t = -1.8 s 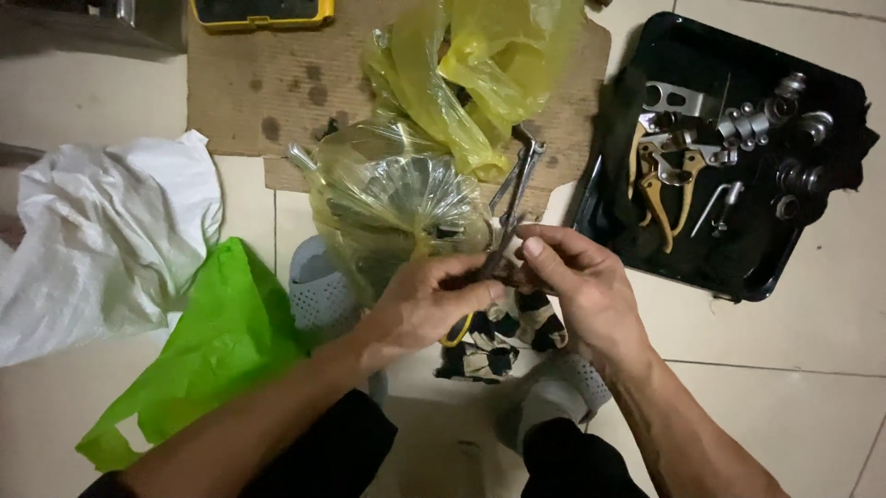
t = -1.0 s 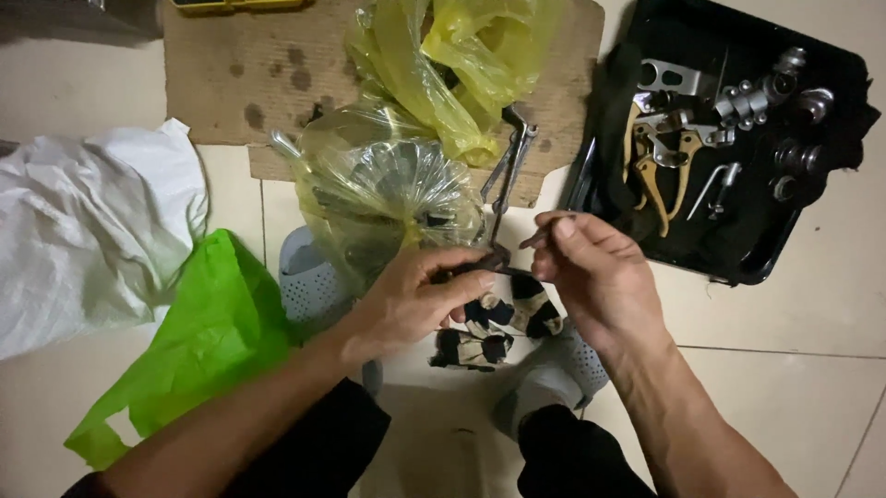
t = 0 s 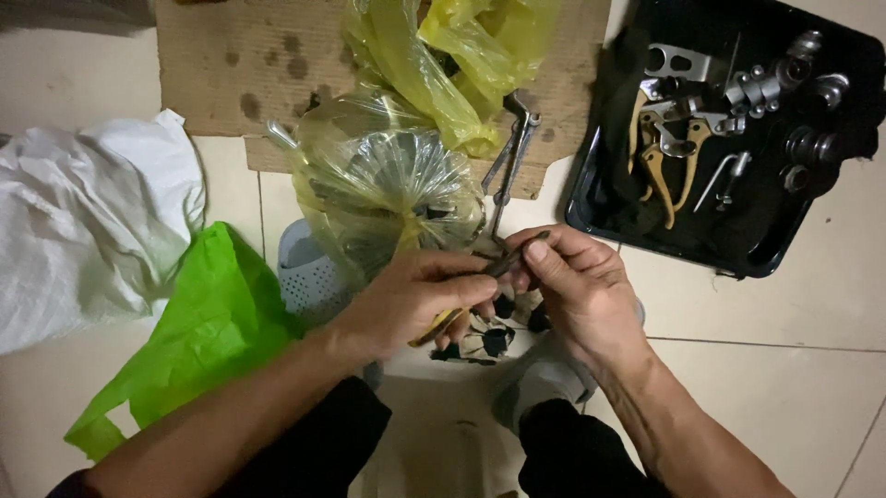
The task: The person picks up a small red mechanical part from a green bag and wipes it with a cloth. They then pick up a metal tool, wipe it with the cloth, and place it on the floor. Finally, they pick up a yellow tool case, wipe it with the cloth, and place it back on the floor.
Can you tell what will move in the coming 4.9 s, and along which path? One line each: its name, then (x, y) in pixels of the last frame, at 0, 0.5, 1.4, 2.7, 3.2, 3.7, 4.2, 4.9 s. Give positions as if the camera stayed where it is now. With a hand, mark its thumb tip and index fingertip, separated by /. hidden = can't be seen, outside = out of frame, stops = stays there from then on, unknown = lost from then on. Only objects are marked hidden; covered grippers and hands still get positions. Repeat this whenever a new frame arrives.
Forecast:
yellow and black screwdriver handle: (464, 299) (447, 242) (434, 250) (445, 266) (444, 249) (433, 244) (445, 264) (449, 268)
black and beige striped cloth: (491, 329) (491, 329) (494, 311) (577, 267) (554, 280) (502, 302) (496, 282) (501, 282)
small dark screwdriver bit: (529, 245) (510, 199) (488, 205) (504, 228) (488, 196) (460, 176) (471, 187) (474, 191)
left hand: (484, 283)/(499, 269) (473, 257)/(478, 236) (466, 262)/(454, 226) (474, 286)/(471, 247) (495, 268)/(484, 238) (471, 261)/(458, 227) (482, 290)/(478, 240) (477, 295)/(480, 243)
right hand: (532, 244)/(514, 244) (529, 267)/(520, 253) (514, 301)/(515, 279) (572, 247)/(534, 219) (581, 263)/(543, 243) (572, 326)/(536, 296) (506, 299)/(506, 294) (497, 295)/(505, 286)

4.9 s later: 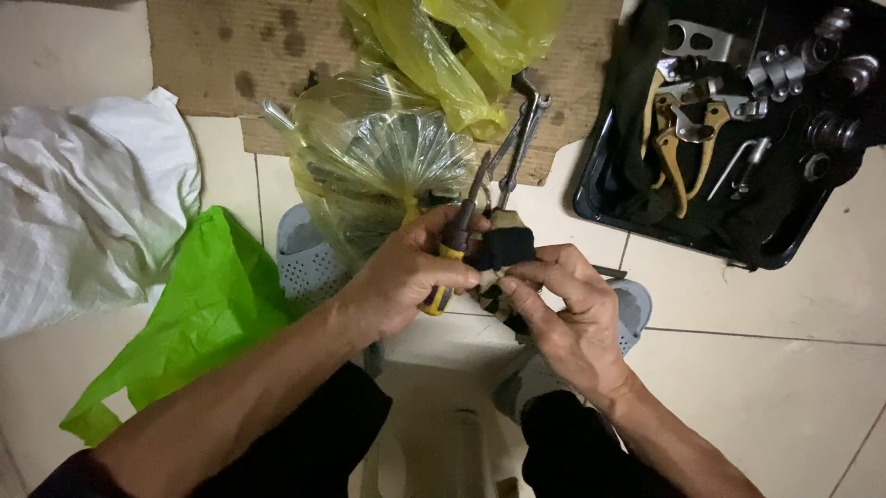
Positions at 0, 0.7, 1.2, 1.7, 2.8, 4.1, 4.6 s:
yellow and black screwdriver handle: (451, 253) (453, 258) (450, 251) (452, 253) (431, 253) (478, 244) (453, 288)
black and beige striped cloth: (507, 270) (509, 267) (509, 268) (512, 263) (522, 268) (528, 244) (524, 233)
small dark screwdriver bit: (480, 173) (487, 178) (479, 171) (487, 173) (456, 162) hidden hidden
left hand: (480, 283)/(485, 228) (491, 291)/(490, 240) (487, 270)/(482, 234) (490, 272)/(488, 230) (479, 258)/(472, 223) (479, 276)/(492, 252) (494, 323)/(483, 268)
right hand: (502, 284)/(511, 275) (516, 293)/(514, 294) (539, 279)/(538, 285) (512, 281)/(515, 276) (548, 278)/(533, 257) (525, 299)/(518, 299) (503, 310)/(497, 271)

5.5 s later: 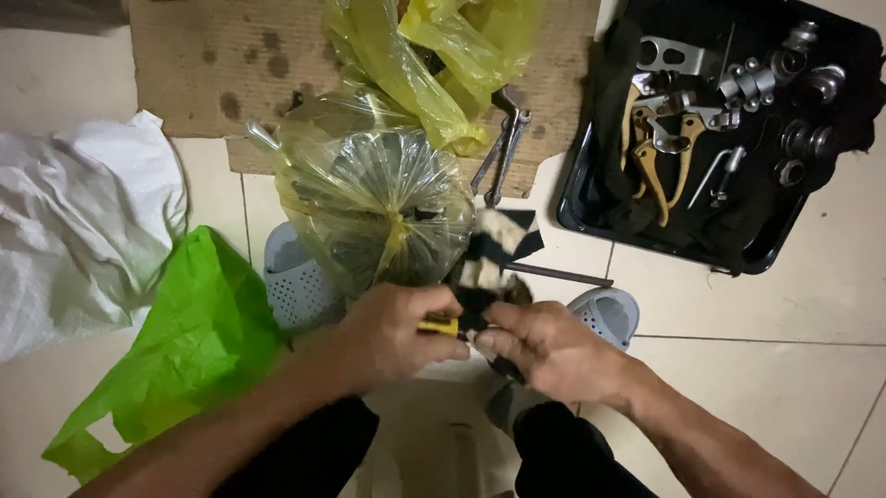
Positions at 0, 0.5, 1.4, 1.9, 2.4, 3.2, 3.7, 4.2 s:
yellow and black screwdriver handle: (440, 325) (442, 328) (435, 334) (440, 339) (447, 334) (426, 274) (430, 277) (424, 287)
black and beige striped cloth: (491, 270) (488, 283) (494, 282) (495, 280) (488, 279) (534, 286) (523, 273) (556, 266)
left hand: (457, 353)/(454, 327) (456, 355)/(447, 351) (449, 354)/(446, 335) (451, 360)/(441, 375) (456, 353)/(457, 329) (456, 297)/(450, 264) (463, 293)/(459, 271) (437, 267)/(446, 265)
right hand: (488, 340)/(491, 342) (480, 349)/(475, 324) (479, 354)/(490, 362) (476, 367)/(500, 369) (486, 345)/(491, 362) (576, 257)/(556, 264) (570, 247)/(537, 248) (636, 247)/(597, 228)

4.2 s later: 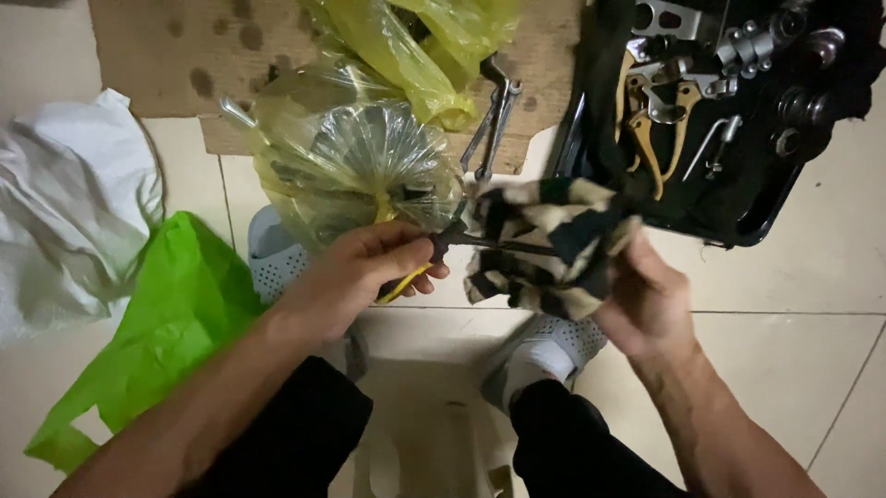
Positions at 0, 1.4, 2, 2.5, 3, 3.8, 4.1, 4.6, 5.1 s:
yellow and black screwdriver handle: (415, 270) (418, 266) (447, 300) (469, 305) (448, 311) (430, 277) (432, 275) (449, 256) (462, 256)
black and beige striped cloth: (551, 246) (575, 237) (516, 247) (507, 271) (507, 273) (508, 276) (541, 270) (542, 271) (532, 272)
left hand: (428, 248)/(438, 246) (444, 281)/(448, 271) (478, 325)/(464, 291) (486, 320)/(484, 288) (473, 335)/(460, 327) (453, 250)/(450, 273) (450, 257)/(445, 273) (494, 277)/(475, 262) (502, 286)/(479, 268)
right hand: (633, 226)/(593, 206) (640, 265)/(610, 231) (494, 312)/(502, 306) (498, 312)/(531, 339) (494, 327)/(520, 344) (523, 291)/(511, 251) (563, 255)/(568, 226) (553, 273)/(558, 246) (529, 290)/(534, 254)

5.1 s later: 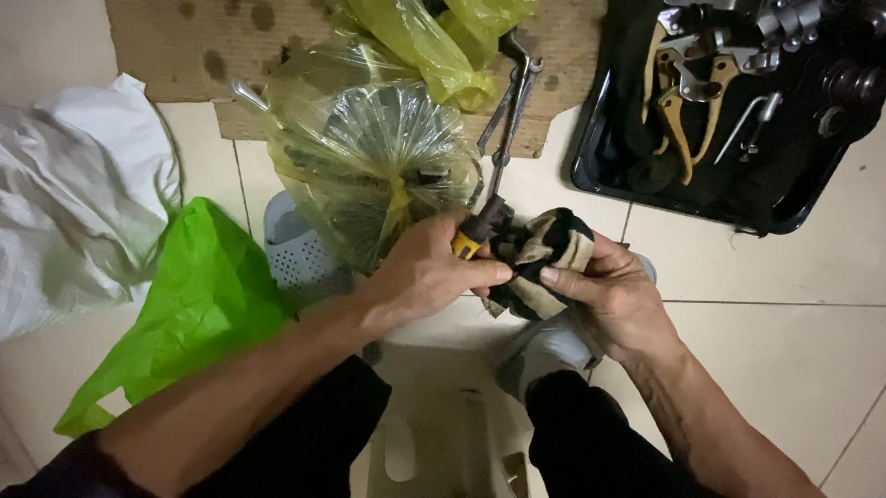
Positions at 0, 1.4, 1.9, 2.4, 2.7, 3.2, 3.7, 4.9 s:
yellow and black screwdriver handle: (467, 243) (445, 241) (462, 267) (438, 243) (440, 239) (449, 254) (446, 256) (437, 264)
black and beige striped cloth: (540, 260) (520, 274) (515, 289) (524, 278) (511, 286) (512, 283) (522, 257) (512, 289)
left hand: (508, 274)/(485, 255) (483, 275)/(465, 260) (493, 282)/(480, 263) (478, 272)/(462, 259) (494, 272)/(471, 251) (501, 263)/(493, 256) (489, 273)/(485, 262) (472, 293)/(474, 298)
right hand: (537, 278)/(543, 241) (521, 289)/(524, 274) (516, 294)/(514, 287) (528, 292)/(527, 287) (508, 289)/(501, 278) (501, 279)/(498, 265) (529, 276)/(524, 253) (515, 313)/(505, 295)

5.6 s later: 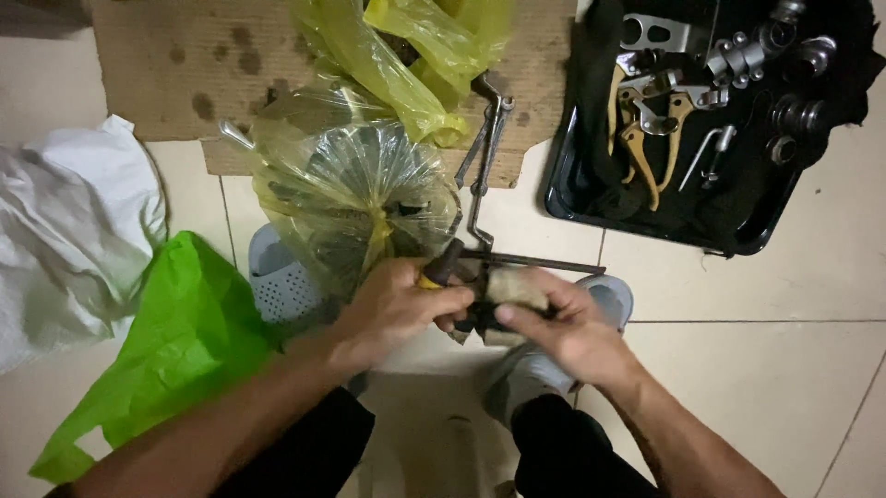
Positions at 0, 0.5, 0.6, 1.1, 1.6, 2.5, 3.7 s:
yellow and black screwdriver handle: (432, 279) (425, 277) (424, 277) (427, 273) (440, 279) (452, 270) (436, 322)
black and beige striped cloth: (501, 302) (513, 260) (506, 247) (515, 253) (528, 258) (478, 287) (473, 333)
small dark screwdriver bit: hidden (524, 194) (532, 167) (501, 170) stops
left hand: (468, 295)/(462, 305) (469, 289)/(460, 279) (468, 291)/(460, 278) (462, 288)/(456, 271) (470, 290)/(464, 283) (457, 299)/(469, 269) (459, 345)/(442, 341)
right hand: (509, 306)/(503, 279) (530, 214)/(528, 210) (538, 184)/(536, 181) (546, 211)/(538, 202) (548, 247)/(532, 222) (484, 301)/(479, 284) (508, 347)/(481, 325)

